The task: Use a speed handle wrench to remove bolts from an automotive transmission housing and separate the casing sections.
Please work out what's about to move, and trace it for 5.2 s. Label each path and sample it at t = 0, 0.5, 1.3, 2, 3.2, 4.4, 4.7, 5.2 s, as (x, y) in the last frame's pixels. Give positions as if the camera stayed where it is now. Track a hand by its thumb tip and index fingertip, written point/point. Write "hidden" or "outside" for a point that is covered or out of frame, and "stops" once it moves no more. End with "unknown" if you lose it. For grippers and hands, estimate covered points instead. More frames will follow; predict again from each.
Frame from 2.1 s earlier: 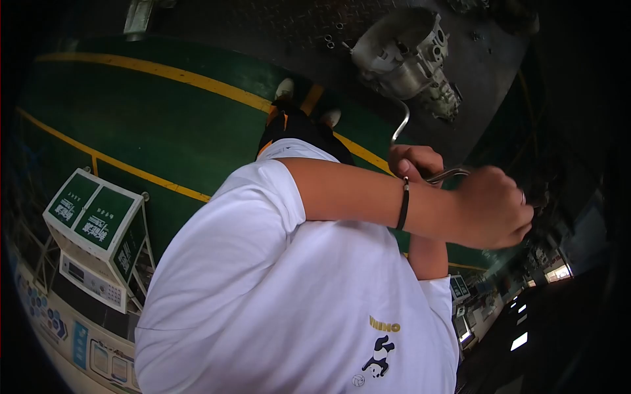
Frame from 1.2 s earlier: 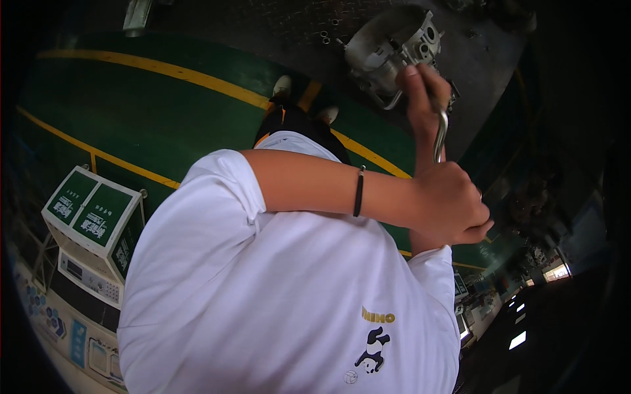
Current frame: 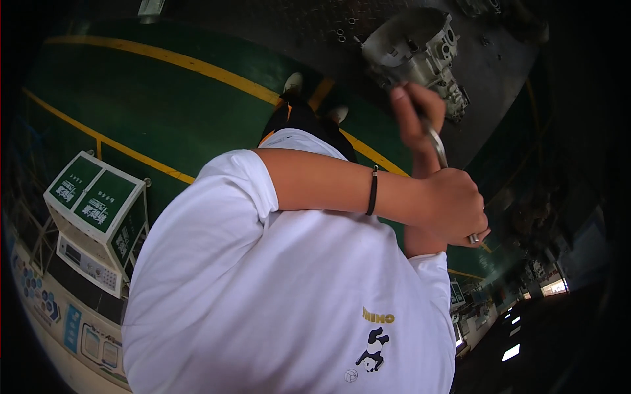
steel speed handle wrench: (420, 114) (413, 127) (459, 120) (420, 110) (392, 144) (390, 133) (398, 100) (460, 92)
left hand: (480, 230)/(459, 222) (519, 171)/(509, 171) (475, 219)/(458, 210) (477, 237)/(456, 225) (455, 206)/(440, 194) (487, 140)/(457, 135) (481, 166)/(458, 156) (477, 142)/(438, 135)
right hand: (399, 91)/(404, 100) (408, 128)/(403, 135) (456, 95)/(445, 108) (394, 82)/(401, 98) (351, 121)/(370, 135) (370, 93)/(367, 106) (356, 65)/(365, 81) (436, 56)/(431, 76)

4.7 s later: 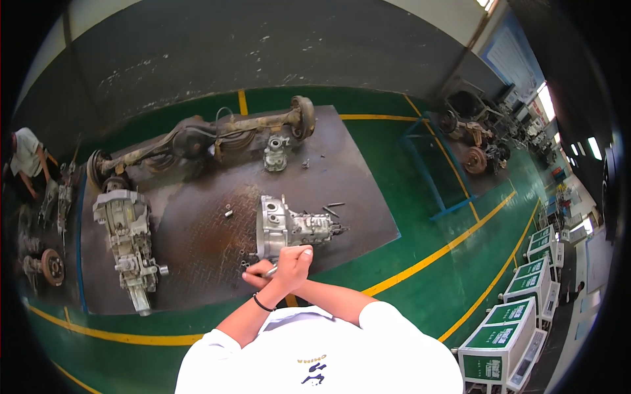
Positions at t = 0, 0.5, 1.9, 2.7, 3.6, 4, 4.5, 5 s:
steel speed handle wrench: (264, 274) (275, 241) (260, 249) (264, 260) (267, 263) (291, 247) (277, 275) (285, 250)
left hand: (310, 251)/(302, 261) (272, 259)/(273, 271) (283, 277)/(277, 292) (318, 262)/(307, 265) (327, 276)/(317, 278) (274, 248)/(269, 270) (338, 269)/(328, 271) (302, 292)/(291, 296)
right hand: (245, 277)/(258, 279) (264, 236)/(275, 244) (242, 257)/(258, 259) (244, 276)/(259, 278) (248, 272)/(262, 273) (278, 258)/(293, 260) (256, 285)/(270, 286) (269, 250)/(283, 258)

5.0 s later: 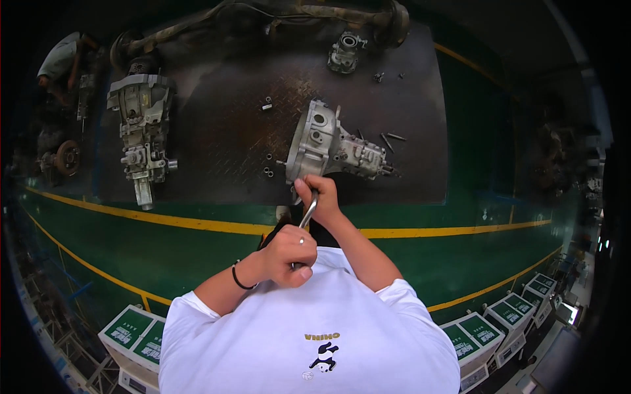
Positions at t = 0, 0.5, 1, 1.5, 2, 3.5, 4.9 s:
steel speed handle wrench: (314, 195) (308, 238) (298, 192) (311, 224) (297, 205) (329, 220) (417, 241)
left hand: (312, 273)/(299, 265) (308, 223)/(298, 226) (318, 271)/(307, 266) (292, 246)/(290, 242) (355, 279)/(346, 275) (328, 283)/(314, 278) (366, 281)/(377, 271)
right hand: (296, 181)/(310, 195) (293, 230)/(297, 232) (283, 171)/(295, 185) (304, 218)/(314, 225) (276, 194)/(290, 204) (328, 201)/(331, 213) (418, 222)/(413, 236)

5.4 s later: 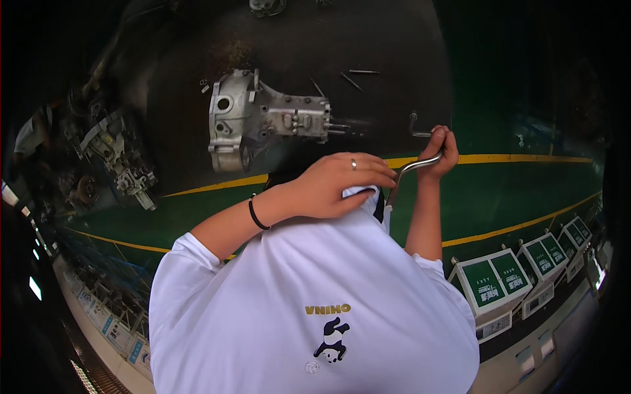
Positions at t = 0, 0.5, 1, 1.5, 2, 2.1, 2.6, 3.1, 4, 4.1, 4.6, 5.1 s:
steel speed handle wrench: (439, 150) (462, 141) (460, 144) (443, 147) (437, 153) (437, 154) (437, 146) (442, 137) (451, 127) (449, 130) hidden hidden
long steel bolt: (363, 72) (360, 74) (339, 65) (250, 110) (252, 114) (251, 113) (257, 111) hidden hidden hidden hidden hidden
left hand: (370, 193)/(391, 185) (348, 81)/(346, 70) (345, 70)/(340, 65) (248, 119)/(245, 113) (254, 119)/(252, 114) (253, 115)/(251, 112) (256, 116)/(254, 112) (266, 116)/(262, 115) (352, 88)/(354, 86) (350, 88)/(352, 86) (325, 93)/(322, 87) (258, 175)/(253, 173)
right hand: (440, 128)/(435, 138) (469, 123)/(457, 136) (459, 122)/(453, 140) (444, 123)/(439, 144) (439, 130)/(432, 149) (435, 130)/(431, 149) (434, 123)/(428, 137) (434, 116)/(429, 129) (451, 110)/(441, 128) (447, 113)/(440, 130) (433, 144)/(429, 148) (444, 173)/(439, 164)

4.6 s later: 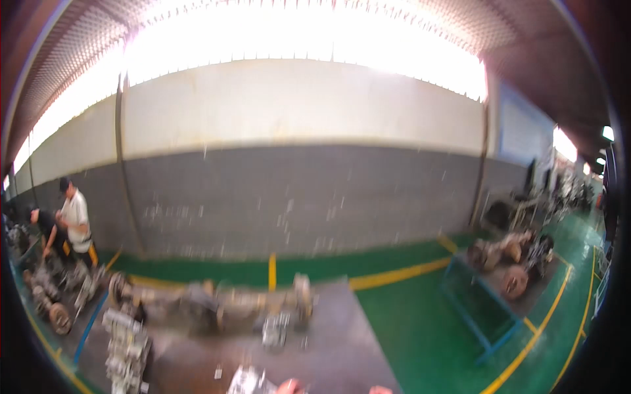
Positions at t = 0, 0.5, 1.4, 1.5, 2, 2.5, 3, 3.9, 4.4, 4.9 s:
steel speed handle wrench: hidden hidden outside outside (391, 386) (387, 385) (387, 383) (389, 376) stops
long steel bolt: hidden hidden outside outside outside outside outside outside (296, 390) hidden
left hand: (305, 386)/(303, 383) outside outside outside outside outside outside outside (296, 391)/(295, 388) outside/(309, 392)
right hand: (371, 390)/outside outside (401, 390)/outside (402, 381)/outside (391, 373)/(389, 388) (385, 372)/(386, 387) (385, 370)/(386, 384) (386, 363)/(388, 377) stops

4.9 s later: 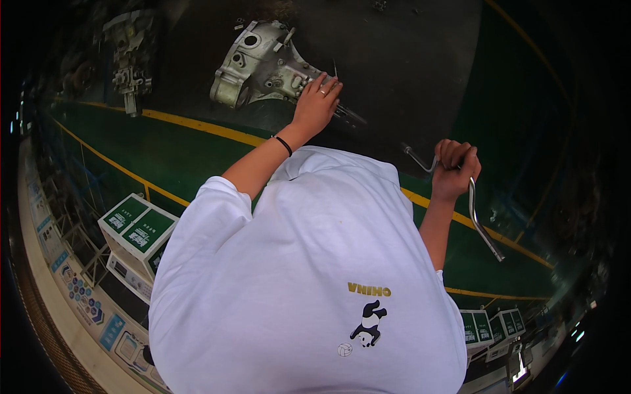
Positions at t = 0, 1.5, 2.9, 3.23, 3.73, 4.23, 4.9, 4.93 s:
steel speed handle wrench: (457, 167) (471, 164) (438, 195) (432, 190) (340, 58) (276, 19) (261, 6) (264, 6)
thin steel bolt: (335, 69) (334, 63) (272, 76) hidden hidden hidden hidden hidden
left hand: (337, 99)/(342, 86) (347, 73)/(337, 64) (265, 87)/(270, 81) (275, 91)/(287, 68) (284, 133)/(289, 122) (217, 112)/(221, 105) (250, 26)/(272, 11) (248, 12)/(267, 10)
right hand: (473, 147)/(455, 165) (485, 149)/(469, 164) (453, 176)/(436, 192) (448, 172)/(430, 188) (353, 11)/(345, 51) outside/(277, 12) outside/(279, 10) outside/(284, 9)

